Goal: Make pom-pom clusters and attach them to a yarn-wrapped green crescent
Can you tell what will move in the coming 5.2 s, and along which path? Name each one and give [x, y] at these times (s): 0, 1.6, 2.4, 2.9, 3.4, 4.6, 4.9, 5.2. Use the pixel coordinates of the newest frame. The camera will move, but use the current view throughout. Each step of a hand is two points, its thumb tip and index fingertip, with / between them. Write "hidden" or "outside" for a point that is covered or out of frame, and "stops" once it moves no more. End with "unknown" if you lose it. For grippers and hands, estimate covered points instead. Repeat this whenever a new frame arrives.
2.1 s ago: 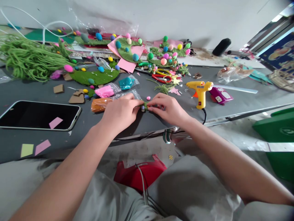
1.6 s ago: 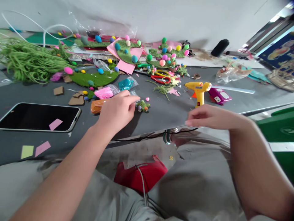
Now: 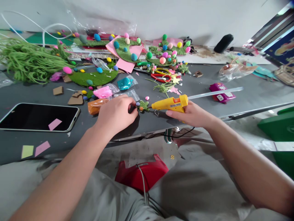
yellow hot glue gun: [174, 104] hidden [203, 86] stops
small pink ball: [147, 98] [147, 98] [150, 99] [148, 108] stops
small teal ball: hidden hidden hidden hidden hidden [140, 111] [160, 99] [154, 98]
left hand: [135, 109]/[133, 108] [131, 108]/[134, 102] [132, 108]/[134, 99] [134, 109]/[135, 101] [136, 110]/[136, 105] [131, 119]/[147, 102] [125, 113]/[136, 95] [128, 113]/[135, 98]

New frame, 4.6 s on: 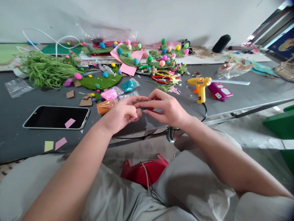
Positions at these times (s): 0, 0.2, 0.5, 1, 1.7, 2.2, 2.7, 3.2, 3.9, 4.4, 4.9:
small teal ball: [143, 109] [160, 98] [155, 98] [145, 103] [144, 104] [142, 104] [142, 106] [142, 108] [142, 104] stops
left hand: [135, 116]/[149, 101] [130, 111]/[139, 95] [133, 111]/[138, 98] [148, 107]/[148, 101] [146, 106]/[145, 107] [144, 106]/[142, 110] [144, 104]/[144, 108] [146, 111]/[141, 117] [147, 108]/[142, 114] [147, 107]/[144, 111] [147, 108]/[144, 110]
right hand: [146, 111]/[138, 108] [157, 91]/[161, 104] [154, 96]/[151, 97] [145, 94]/[149, 110] [140, 103]/[139, 99] [143, 105]/[143, 105] [142, 106]/[139, 103] [144, 110]/[141, 108] [142, 101]/[143, 103] [140, 104]/[141, 104] [139, 103]/[140, 103]

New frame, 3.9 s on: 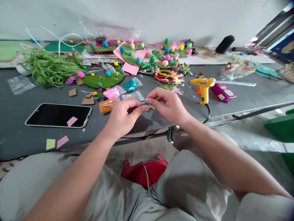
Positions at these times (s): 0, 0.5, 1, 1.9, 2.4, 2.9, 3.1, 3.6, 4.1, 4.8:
small pink ball: [152, 106] [152, 106] [152, 106] [152, 106] [152, 106] [152, 106] [152, 106] [152, 106] [152, 106] [146, 107]
small orange ball: [147, 108] [147, 108] [147, 108] [147, 108] [147, 108] [147, 108] [147, 108] [147, 108] [147, 108] [143, 104]
small teal ball: [145, 104] [144, 104] [142, 104] [154, 99] [160, 95] [164, 92] hidden hidden hidden hidden
left hand: [150, 108]/[144, 114] [150, 107]/[147, 111] [150, 108]/[147, 110] [146, 106]/[146, 104] [131, 113]/[141, 98] [140, 108]/[138, 104] [138, 110]/[139, 107] [131, 91]/[135, 69] [132, 100]/[132, 100] [137, 106]/[138, 92]
right hand: [146, 100]/[146, 103] [143, 103]/[143, 104] [143, 102]/[143, 103] [151, 90]/[162, 103] [155, 93]/[159, 98] [156, 94]/[160, 95] [158, 93]/[160, 94] [158, 91]/[159, 96] [154, 97]/[157, 99] [157, 96]/[155, 94]

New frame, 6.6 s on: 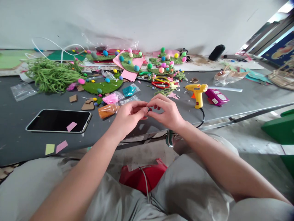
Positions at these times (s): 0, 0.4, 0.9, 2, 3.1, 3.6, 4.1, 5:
yellow hot glue gun: [197, 91] [197, 91] [195, 88] [166, 107] [178, 97] [181, 96] [182, 96] [178, 94]
small teal ball: [149, 109] [134, 106] hidden [139, 113] hidden [149, 111] [145, 111] [145, 111]
left hand: [152, 108]/[149, 105] [138, 99]/[138, 109] [142, 107]/[140, 111] [140, 116]/[142, 111] [148, 112]/[148, 111] [147, 112]/[149, 108] [139, 110]/[139, 103] [122, 122]/[122, 122]
right hand: [147, 111]/[147, 109] [187, 101]/[206, 108] [187, 94]/[191, 98] [161, 114]/[165, 117] [169, 104]/[174, 110] [172, 103]/[178, 108] [173, 102]/[178, 108] [170, 99]/[171, 104]

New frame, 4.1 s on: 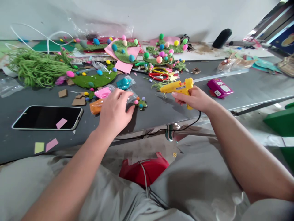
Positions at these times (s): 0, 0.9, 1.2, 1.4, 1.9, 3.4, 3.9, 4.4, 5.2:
yellow hot glue gun: [181, 87] [176, 86] [176, 86] [176, 86] [175, 86] [160, 87] stops
small grey-green clay piece: hidden [120, 114] [112, 111] [114, 112] [125, 108] [136, 111] hidden hidden [128, 99]
left hand: [134, 105]/[134, 97] [116, 118]/[116, 117] [110, 113]/[114, 112] [114, 111]/[119, 112] [127, 109]/[129, 109] [141, 115]/[139, 110] [131, 101]/[130, 113] [131, 103]/[131, 101] [126, 99]/[127, 99]
right hand: [171, 94]/[177, 102] [168, 91]/[170, 97] [167, 92]/[170, 98] [167, 92]/[170, 98] [166, 92]/[170, 97] [142, 95]/[145, 99] [137, 93]/[140, 96] [127, 105]/[121, 98] [131, 98]/[130, 94]

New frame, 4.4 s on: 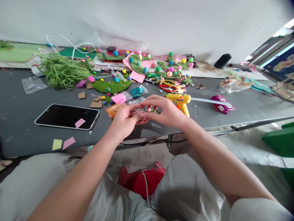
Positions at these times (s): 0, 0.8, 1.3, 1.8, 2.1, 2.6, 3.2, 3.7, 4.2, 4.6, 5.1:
small grey-green clay piece: hidden [146, 107] [144, 110] [140, 110] [139, 108] [139, 107] [138, 107] [144, 111] [144, 111] [142, 111] [139, 107]
left hand: [148, 111]/[147, 108] [146, 107]/[144, 107] [147, 108]/[144, 106] [143, 108]/[144, 105] [144, 107]/[143, 103] [144, 104]/[143, 106] [142, 108]/[141, 102] [147, 108]/[142, 105] [145, 108]/[146, 104] [146, 108]/[143, 104] [146, 104]/[146, 103]
right hand: [145, 112]/[139, 105] [149, 106]/[148, 103] [147, 112]/[146, 112] [144, 111]/[141, 109] [144, 112]/[141, 112] [151, 105]/[150, 105] [144, 111]/[139, 110] [148, 110]/[146, 112] [147, 111]/[142, 109] [147, 112]/[143, 111] [145, 114]/[141, 113]

